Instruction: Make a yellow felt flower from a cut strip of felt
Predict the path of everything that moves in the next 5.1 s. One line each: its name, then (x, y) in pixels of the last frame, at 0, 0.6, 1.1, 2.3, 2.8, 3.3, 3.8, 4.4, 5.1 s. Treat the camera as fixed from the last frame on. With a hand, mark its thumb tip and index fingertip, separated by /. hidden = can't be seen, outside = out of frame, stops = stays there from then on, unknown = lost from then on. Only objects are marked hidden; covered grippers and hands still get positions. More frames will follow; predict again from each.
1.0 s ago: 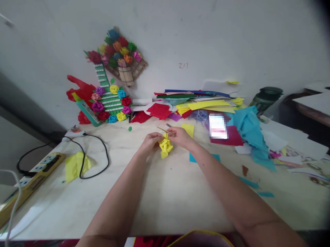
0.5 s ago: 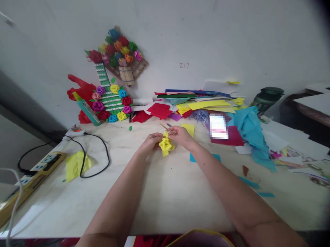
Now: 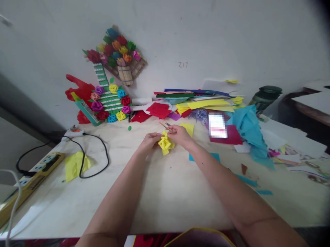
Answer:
thin wooden stick: (171, 132) (172, 134) (175, 136) (172, 135) (172, 135) (174, 137) (178, 137) (182, 138) (181, 138)
right hand: (168, 135)/(166, 130) (169, 132)/(167, 134) (170, 136)/(166, 136) (168, 138)/(162, 135) (169, 138)/(162, 135) (166, 137)/(165, 138) (168, 137)/(165, 137) (167, 137)/(164, 139) (168, 138)/(166, 140)

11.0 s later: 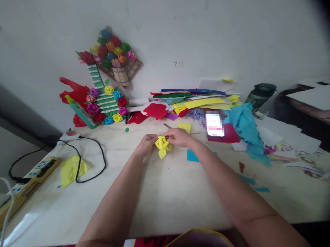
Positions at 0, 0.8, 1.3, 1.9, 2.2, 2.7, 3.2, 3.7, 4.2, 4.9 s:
yellow felt flower: (162, 145) (161, 142) (158, 139) (161, 140) (161, 141) (161, 141) (163, 143) (163, 141) (162, 141) (164, 144)
thin wooden stick: (180, 134) (178, 130) (179, 123) (181, 126) (182, 128) (180, 130) (182, 134) (177, 134) (175, 135) (174, 136)
left hand: (160, 138)/(161, 141) (158, 136)/(159, 139) (156, 134)/(157, 135) (158, 134)/(159, 136) (157, 134)/(160, 135) (157, 135)/(160, 134) (161, 136)/(163, 137) (159, 134)/(161, 137) (159, 135)/(161, 138) (161, 138)/(162, 141)
right hand: (169, 139)/(162, 136) (170, 131)/(167, 130) (163, 136)/(162, 135) (164, 134)/(164, 135) (165, 134)/(165, 137) (168, 130)/(166, 131) (167, 135)/(163, 136) (168, 134)/(166, 137) (170, 136)/(168, 139) (169, 139)/(163, 136)

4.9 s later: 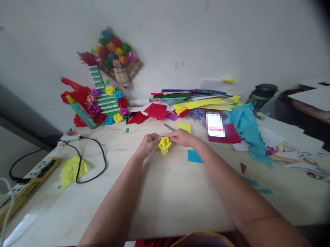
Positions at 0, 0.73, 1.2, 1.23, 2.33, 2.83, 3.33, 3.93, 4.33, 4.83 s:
yellow felt flower: (164, 145) (162, 144) (161, 143) (162, 143) (163, 135) (163, 142) (163, 143) (163, 140) (164, 141) (162, 139)
left hand: (162, 139)/(163, 141) (160, 138)/(161, 140) (160, 137)/(159, 139) (159, 136)/(160, 138) (160, 134)/(161, 129) (159, 134)/(161, 137) (161, 135)/(161, 138) (157, 139)/(160, 134) (159, 138)/(160, 135) (156, 136)/(158, 133)

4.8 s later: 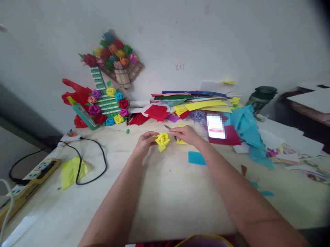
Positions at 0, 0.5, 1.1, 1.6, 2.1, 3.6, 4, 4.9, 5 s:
yellow felt flower: (162, 141) (161, 139) (160, 138) (160, 139) (160, 139) (162, 145) (161, 147) stops
right hand: (173, 133)/(170, 132) (174, 133)/(174, 134) (179, 130)/(180, 136) (177, 130)/(177, 135) (177, 131)/(177, 135) (170, 138)/(162, 134) (168, 138)/(164, 138) stops

